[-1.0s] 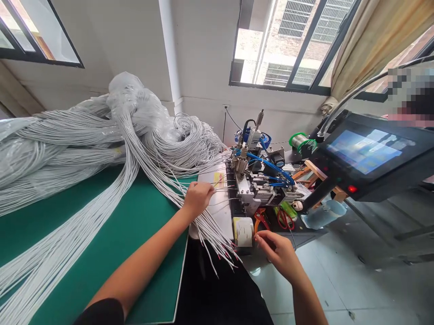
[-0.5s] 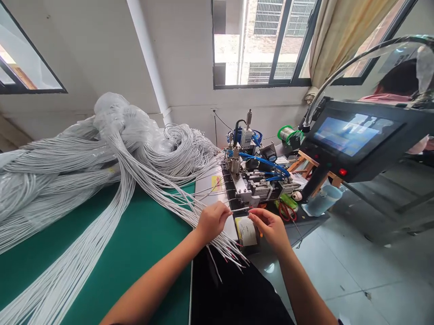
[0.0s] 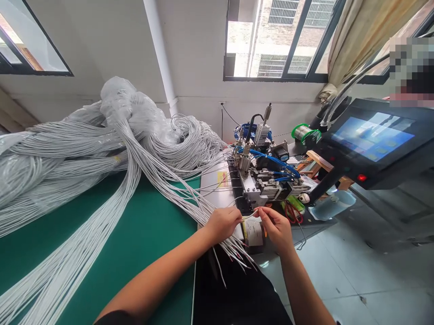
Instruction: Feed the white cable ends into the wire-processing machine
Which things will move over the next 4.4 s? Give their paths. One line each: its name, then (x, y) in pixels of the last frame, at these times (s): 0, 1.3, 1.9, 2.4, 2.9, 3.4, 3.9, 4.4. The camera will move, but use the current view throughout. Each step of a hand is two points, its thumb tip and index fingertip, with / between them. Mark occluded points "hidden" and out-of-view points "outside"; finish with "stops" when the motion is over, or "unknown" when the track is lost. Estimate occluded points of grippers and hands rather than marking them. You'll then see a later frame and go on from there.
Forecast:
white cable: (247, 217) (246, 209) (246, 208) (245, 209) (236, 198) (236, 198) hidden hidden
white cable: hidden hidden hidden hidden hidden (240, 244) (247, 223) (248, 212)
left hand: (240, 219)/(238, 221) (235, 217)/(245, 210) (234, 216)/(244, 210) (234, 215)/(240, 209) (234, 214)/(236, 203) (236, 213)/(238, 202) (239, 215)/(240, 215) (240, 212)/(240, 212)
right hand: (260, 212)/(254, 212) (255, 207)/(258, 213) (255, 207)/(257, 213) (255, 207)/(257, 214) (266, 216)/(266, 222) (249, 247)/(250, 251) (254, 228)/(255, 232) (255, 212)/(256, 215)

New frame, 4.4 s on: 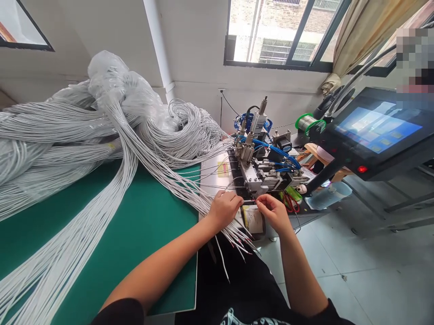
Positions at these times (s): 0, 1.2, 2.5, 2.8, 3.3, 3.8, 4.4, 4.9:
white cable: (249, 201) (250, 203) (248, 199) (248, 198) (248, 198) (239, 188) (239, 188) hidden
left hand: (242, 202)/(241, 202) (242, 206)/(243, 205) (235, 207)/(243, 199) (235, 207)/(243, 199) (236, 207)/(242, 199) (235, 206)/(235, 193) (239, 204)/(241, 197) (241, 202)/(242, 202)

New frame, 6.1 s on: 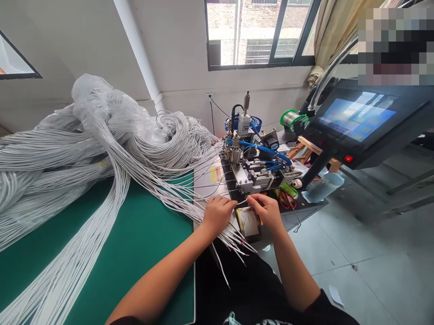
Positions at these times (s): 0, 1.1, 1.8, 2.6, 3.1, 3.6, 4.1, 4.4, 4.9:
white cable: (241, 202) (244, 200) (230, 192) hidden hidden hidden hidden hidden hidden
white cable: hidden hidden hidden (234, 238) (233, 233) (249, 208) (243, 204) stops
left hand: (233, 205)/(237, 204) (231, 207)/(244, 202) (218, 209)/(221, 200) (207, 233)/(225, 220) (215, 231)/(223, 224) (228, 212)/(230, 209) (225, 212)/(230, 212) (222, 214)/(236, 206) (222, 212)/(233, 204)
right hand: (248, 198)/(247, 201) (248, 199)/(250, 205) (264, 213)/(262, 221) (240, 239)/(239, 243) (242, 238)/(242, 241) (257, 207)/(257, 210) (252, 198)/(252, 202) stops

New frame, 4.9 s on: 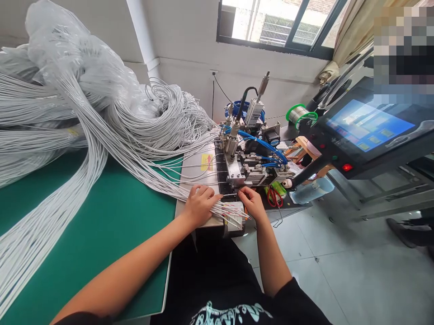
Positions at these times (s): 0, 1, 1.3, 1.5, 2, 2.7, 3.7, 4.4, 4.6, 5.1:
white cable: (229, 195) (222, 183) hidden hidden hidden hidden hidden hidden hidden hidden
white cable: hidden (241, 211) (237, 202) (237, 201) (235, 204) (228, 194) (227, 194) (222, 183) hidden hidden
white cable: hidden hidden hidden hidden hidden hidden hidden (229, 219) (229, 221) (233, 206)
left hand: (208, 203)/(221, 196) (207, 206)/(222, 194) (212, 204)/(223, 202) (213, 206)/(220, 204) (210, 205)/(219, 202) (209, 204)/(219, 195) (210, 204)/(218, 196) (208, 202)/(219, 194) (207, 204)/(220, 195) (222, 216)/(226, 206)
right hand: (239, 192)/(240, 198) (251, 214)/(250, 218) (251, 201)/(249, 202) (247, 197)/(246, 198) (247, 201)/(246, 203) (239, 191)/(241, 197) (239, 192)/(241, 199) (245, 216)/(244, 217) (246, 220)/(246, 221) (246, 197)/(244, 197)

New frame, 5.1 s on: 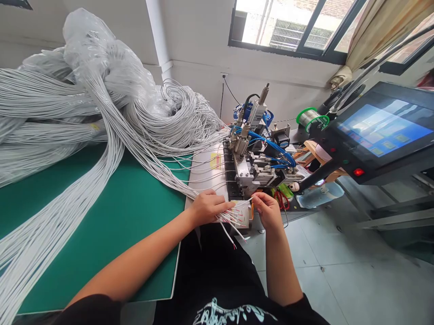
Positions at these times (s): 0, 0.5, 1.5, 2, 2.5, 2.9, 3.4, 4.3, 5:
white cable: (244, 201) (241, 197) (234, 191) (230, 184) (230, 184) hidden hidden hidden hidden
left hand: (230, 213)/(233, 204) (222, 204)/(231, 198) (223, 204)/(227, 194) (219, 205)/(227, 193) (218, 199)/(230, 194) (218, 201)/(230, 196) (218, 203)/(229, 198) (225, 205)/(230, 200) (220, 199)/(227, 198)
right hand: (253, 197)/(251, 196) (254, 195)/(249, 195) (246, 192)/(249, 199) (250, 192)/(251, 199) (251, 195)/(251, 200) (249, 197)/(249, 203) (249, 197)/(249, 203) (238, 206)/(236, 204) (250, 194)/(247, 192)

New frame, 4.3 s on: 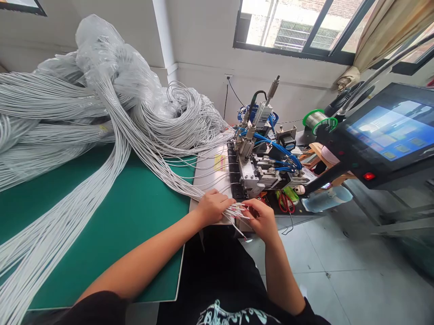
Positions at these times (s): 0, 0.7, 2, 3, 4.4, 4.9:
white cable: (239, 207) (243, 199) (242, 195) (235, 184) hidden hidden
left hand: (229, 207)/(234, 202) (224, 201)/(231, 200) (223, 202)/(235, 195) (225, 199)/(231, 193) (224, 202)/(233, 201) (225, 199)/(237, 197)
right hand: (243, 208)/(241, 207) (255, 197)/(251, 195) (250, 194)/(252, 200) (253, 203)/(252, 204) (255, 195)/(251, 195) (253, 197)/(252, 197)

